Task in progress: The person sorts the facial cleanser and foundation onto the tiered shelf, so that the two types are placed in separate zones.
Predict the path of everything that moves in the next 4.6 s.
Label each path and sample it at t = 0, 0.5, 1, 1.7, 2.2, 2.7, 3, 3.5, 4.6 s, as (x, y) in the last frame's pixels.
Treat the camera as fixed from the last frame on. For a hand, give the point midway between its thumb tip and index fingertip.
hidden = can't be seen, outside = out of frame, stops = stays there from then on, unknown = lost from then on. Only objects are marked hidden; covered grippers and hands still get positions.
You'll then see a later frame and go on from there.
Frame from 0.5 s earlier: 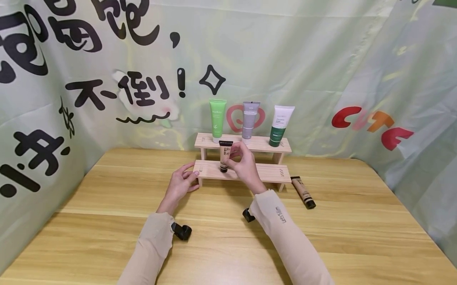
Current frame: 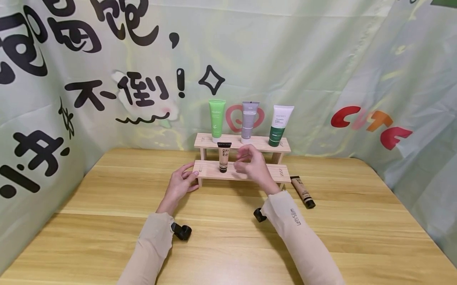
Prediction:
beige foundation tube with black cap: (303, 192) (303, 192) (303, 192) (303, 192) (303, 192) (301, 191) (301, 185) (303, 173) (282, 158)
right hand: (240, 159) (265, 160) (292, 164) (309, 175) (308, 183) (304, 186) (307, 181) (310, 167) (289, 155)

